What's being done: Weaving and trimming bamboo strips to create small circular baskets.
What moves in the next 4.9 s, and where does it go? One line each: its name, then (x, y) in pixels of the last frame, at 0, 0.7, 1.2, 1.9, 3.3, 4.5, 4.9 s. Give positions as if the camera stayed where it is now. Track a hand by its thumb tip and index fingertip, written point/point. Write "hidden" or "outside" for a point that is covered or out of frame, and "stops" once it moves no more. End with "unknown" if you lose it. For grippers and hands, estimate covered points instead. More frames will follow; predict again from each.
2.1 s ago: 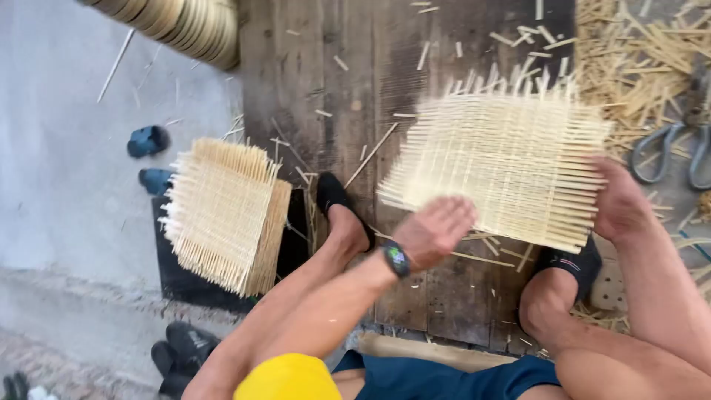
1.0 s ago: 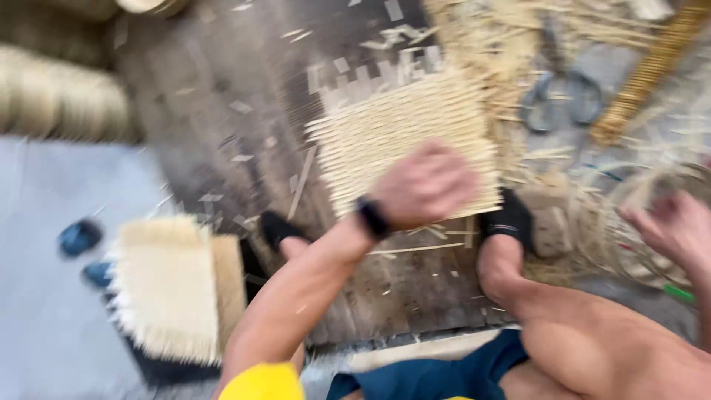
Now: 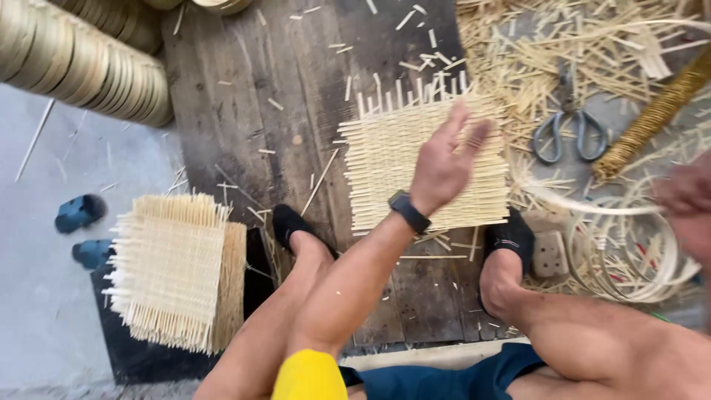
woven bamboo mat: (422, 161) (422, 161) (422, 161) (422, 161) (422, 161) (430, 141) (439, 132)
bamboo hoop: hidden (494, 79) (477, 154) (429, 161) (432, 165) (440, 163) (446, 153)
left hand: (483, 134)/(479, 106) (378, 112)/(406, 108) (379, 111)/(390, 125) (377, 161)/(374, 152) (381, 170)/(376, 169) (419, 119)/(417, 113) (422, 113)/(419, 114)

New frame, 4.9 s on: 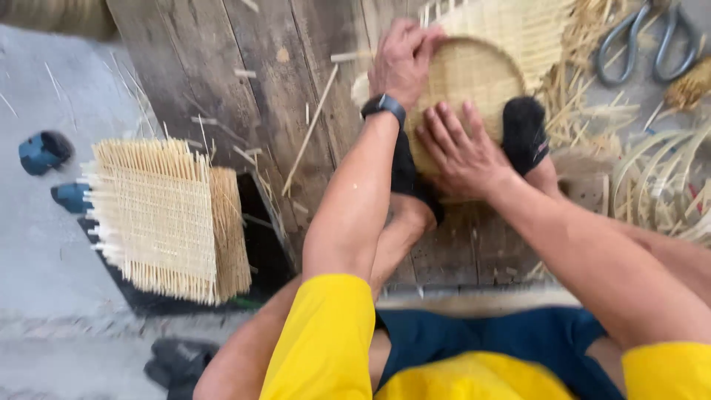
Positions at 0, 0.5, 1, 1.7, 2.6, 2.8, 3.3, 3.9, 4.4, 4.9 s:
woven bamboo mat: (472, 89) (450, 120) (446, 116) (439, 130) (505, 40) (478, 67) (485, 49) (478, 54) (420, 82) (448, 45)
bamboo hoop: (467, 102) (449, 121) (443, 117) (439, 125) hidden hidden hidden hidden hidden hidden
round wooden mold: hidden hidden hidden hidden (447, 39) (431, 100) (449, 89) (460, 98) (469, 99) (474, 101)
large metal scissors: (650, 31) (650, 31) (650, 31) (650, 31) (650, 31) (621, 30) (640, 53) (572, 88) (536, 83) (553, 74)
left hand: (440, 46)/(434, 45) (436, 45)/(422, 66) (427, 46)/(412, 72) (375, 97)/(377, 111) (439, 98)/(458, 89) (414, 150)/(421, 137) (470, 103)/(409, 50) (472, 126)/(444, 56) (493, 121)/(460, 58) (482, 137)/(487, 61)
right hand: (423, 182)/(419, 132) (456, 51)/(455, 61) (466, 51)/(459, 59) (378, 85)/(406, 77) (645, 76)/(659, 69) (587, 77)/(637, 47) (601, 92)/(607, 86) (538, 120)/(548, 130) (547, 96)/(577, 88) (564, 79)/(587, 74)

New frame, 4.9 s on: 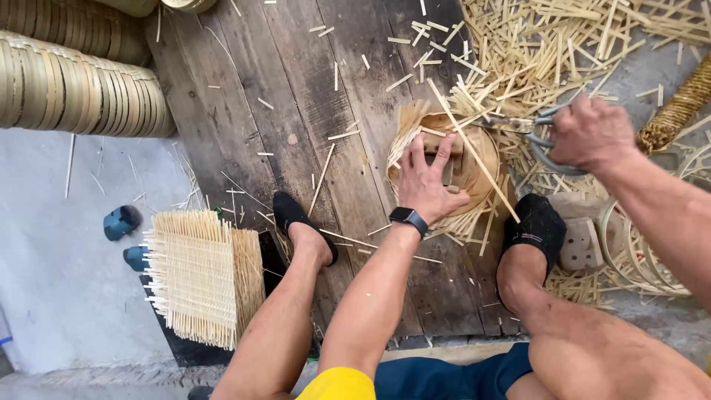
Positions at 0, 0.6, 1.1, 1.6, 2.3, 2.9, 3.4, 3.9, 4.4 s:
woven bamboo mat: (413, 124) (416, 122) (424, 130) (402, 143) (393, 148) (393, 133) (417, 114) (433, 116) (436, 119)
round wooden mold: (447, 164) (442, 160) (448, 165) (443, 165) (442, 173) (432, 171) stops
large metal scissors: (533, 129) (549, 111) (514, 132) (531, 134) (513, 140) (529, 138) (523, 137) (523, 143) (523, 145)
left hand: (463, 193)/(450, 133) (476, 161)/(417, 133) (478, 174)/(431, 137) (464, 167)/(419, 140) (460, 188)/(428, 134) (469, 185)/(430, 137) (450, 175)/(433, 136) (469, 176)/(421, 131) (463, 190)/(441, 138)
right hand: (547, 132)/(573, 124) (565, 129)/(590, 126) (524, 147)/(560, 126) (533, 145)/(574, 114) (535, 142)/(559, 132) (537, 138)/(560, 124) (529, 134)/(552, 124) (527, 139)/(554, 114) (535, 147)/(557, 123)

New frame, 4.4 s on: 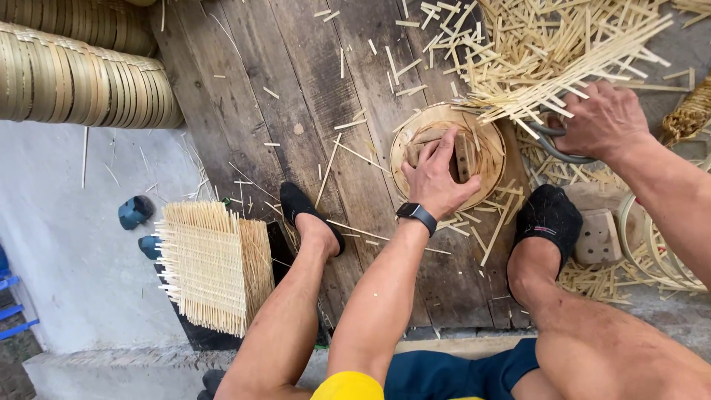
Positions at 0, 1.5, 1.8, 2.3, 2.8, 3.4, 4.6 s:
bamboo hoop: hidden (466, 166) (465, 176) (458, 165) (464, 154) (468, 169) (456, 195)
round wooden mold: (448, 157) (461, 173) (464, 179) (461, 158) (464, 145) (472, 161) (469, 183)
large metal scissors: (542, 133) (620, 105) stops
left hand: (477, 181)/(454, 127) (458, 121)/(451, 121) (412, 173)/(408, 173) (411, 185)/(421, 182) (447, 197)/(445, 197) (424, 156)/(424, 141) (417, 155)/(426, 162)
right hand: (554, 134)/(579, 108) (514, 152)/(519, 155) (510, 177)/(524, 186) (515, 178)/(513, 177) (506, 176)/(512, 181) (463, 212)/(513, 139) (466, 227)/(478, 166)

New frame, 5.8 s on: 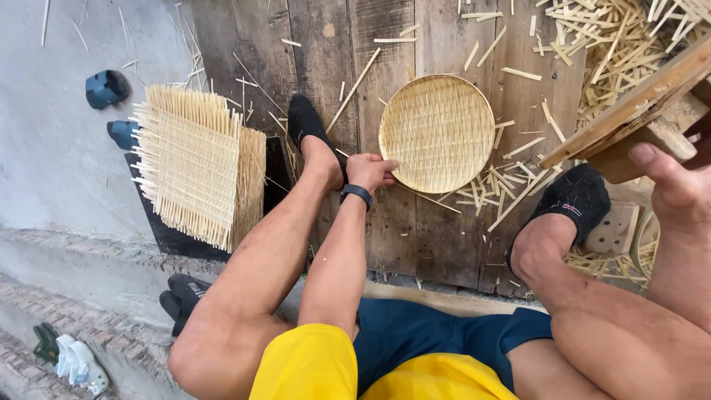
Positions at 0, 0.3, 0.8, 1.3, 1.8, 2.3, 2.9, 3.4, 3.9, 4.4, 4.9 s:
woven bamboo mat: (437, 133) (437, 136) outside stops
bamboo hoop: (437, 133) (437, 136) outside stops
round wooden mold: (639, 117) (667, 101) (585, 118) (492, 101) (483, 87) hidden hidden hidden hidden hidden hidden
woven bamboo mat: (187, 164) (187, 164) (187, 164) (187, 164) (184, 176) (474, 81) (477, 84) (493, 75) (512, 103) stops
bamboo hoop: hidden hidden hidden hidden hidden hidden hidden hidden outside hidden (536, 372)
left hand: (396, 162)/(389, 162) (401, 170)/(402, 165) (496, 81)/(498, 98) (358, 94)/(332, 62) (195, 146)/(194, 148) (481, 167)/(501, 137) (400, 105)/(396, 97) (410, 103)/(405, 92) (392, 67)/(344, 44) outside (388, 157)/(421, 263)
right hand: (628, 153)/(655, 97) (647, 150)/(700, 87) (600, 147)/(654, 82) (546, 115)/(537, 108) (566, 112)/(552, 116) (591, 70)/(552, 75) (541, 92)/(545, 80) (608, 86)/(628, 69) outside unknown

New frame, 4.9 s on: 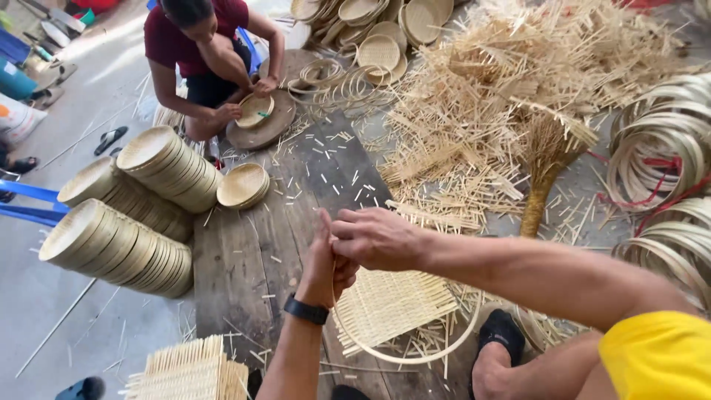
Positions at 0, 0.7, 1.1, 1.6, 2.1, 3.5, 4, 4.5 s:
woven bamboo mat: (391, 302) (391, 302) (391, 302) (391, 302) (391, 302) (382, 262) (383, 266) (378, 285)
bamboo hoop: (407, 300) (375, 206) (374, 238) (386, 280) (382, 273) (383, 273) (383, 278) (377, 282)
left hand: (317, 213)/(338, 253) (303, 221)/(317, 225) (315, 226)/(319, 241) (347, 291)/(344, 291) (343, 288)/(341, 287) (362, 244)/(362, 242) (358, 244)/(360, 245) (359, 247)/(360, 253)
right hand: (344, 255)/(348, 247) (431, 178)/(420, 196) (410, 198)/(417, 216) (419, 262)/(415, 256) (412, 258)/(416, 253) (370, 321)/(358, 284) (373, 313)/(361, 284) (375, 246)/(379, 250)

